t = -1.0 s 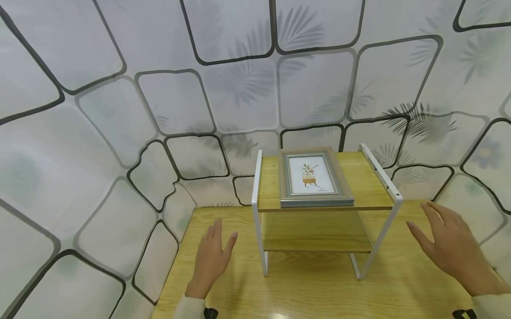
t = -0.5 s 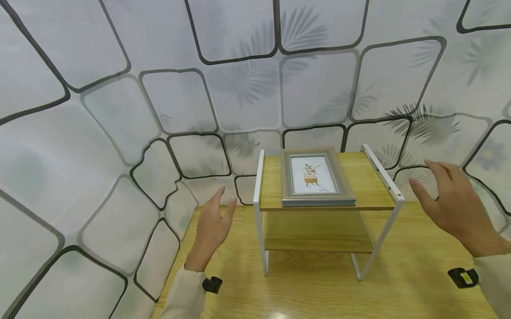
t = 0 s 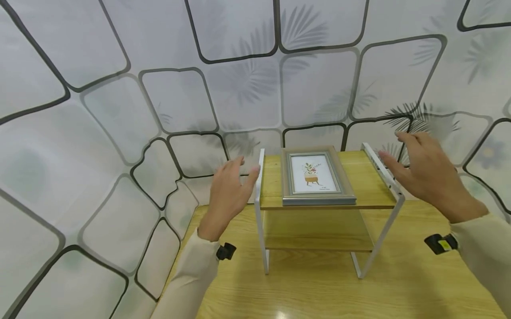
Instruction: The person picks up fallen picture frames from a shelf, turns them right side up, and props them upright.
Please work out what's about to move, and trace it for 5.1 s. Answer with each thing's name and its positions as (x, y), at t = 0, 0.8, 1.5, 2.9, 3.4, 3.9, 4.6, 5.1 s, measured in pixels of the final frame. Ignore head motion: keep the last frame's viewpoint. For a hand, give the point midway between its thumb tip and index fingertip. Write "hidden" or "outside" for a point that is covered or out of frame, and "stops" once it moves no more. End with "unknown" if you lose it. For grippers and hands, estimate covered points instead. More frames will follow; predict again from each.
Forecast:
grey picture frame with plant print: (315, 175) (315, 175) (315, 174) (317, 164) (318, 160) (319, 153) (320, 144) (321, 142)
left hand: (251, 162) (286, 183) (287, 183) (291, 175) (286, 171) (289, 154) (288, 149) (288, 149)
right hand: (389, 145) (340, 167) (337, 174) (339, 165) (339, 158) (343, 147) (345, 138) (347, 137)

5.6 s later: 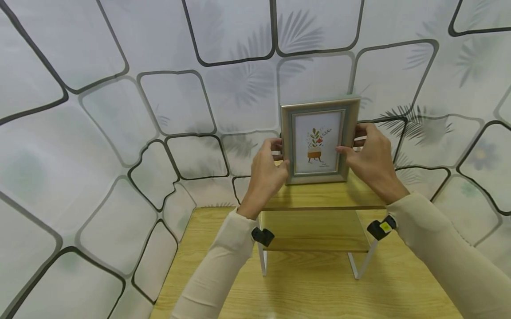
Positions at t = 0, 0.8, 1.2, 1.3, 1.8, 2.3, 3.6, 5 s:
left hand: (285, 151) (285, 153) (287, 151) (288, 151) (287, 150) (287, 151) (300, 160) (316, 164)
right hand: (344, 139) (348, 124) (328, 100) (316, 101) (296, 111) (294, 113) (298, 113) (311, 111)

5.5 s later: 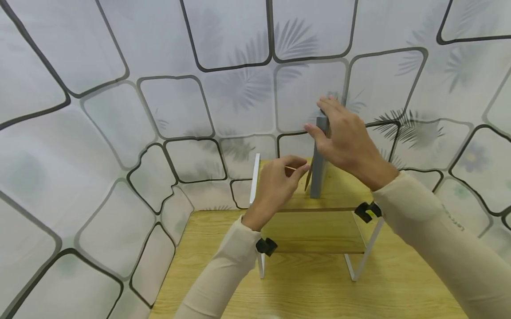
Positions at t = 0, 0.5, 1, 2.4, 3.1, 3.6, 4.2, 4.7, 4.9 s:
grey picture frame with plant print: (321, 152) (325, 152) (326, 151) (319, 151) (312, 156) (308, 157) (306, 157) (305, 152) (306, 152)
left hand: (309, 165) (307, 168) (315, 171) (302, 174) (289, 174) (283, 174) (280, 165) (303, 165) (309, 171)
right hand: (311, 115) (316, 115) (319, 114) (306, 116) (288, 120) unknown

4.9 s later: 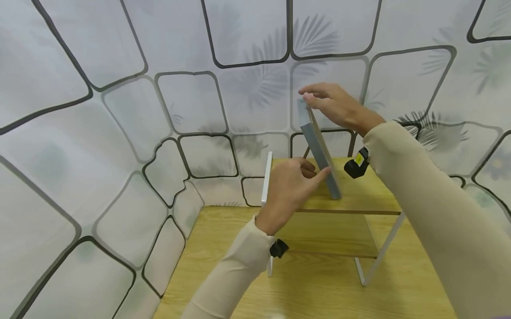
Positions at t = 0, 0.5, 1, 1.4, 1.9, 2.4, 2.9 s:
left hand: (323, 172) (329, 174) (327, 173) (322, 173) (318, 172) (312, 169) (306, 164)
right hand: (301, 95) (301, 99) (305, 98) (312, 98) (320, 98) (329, 98) (338, 98)

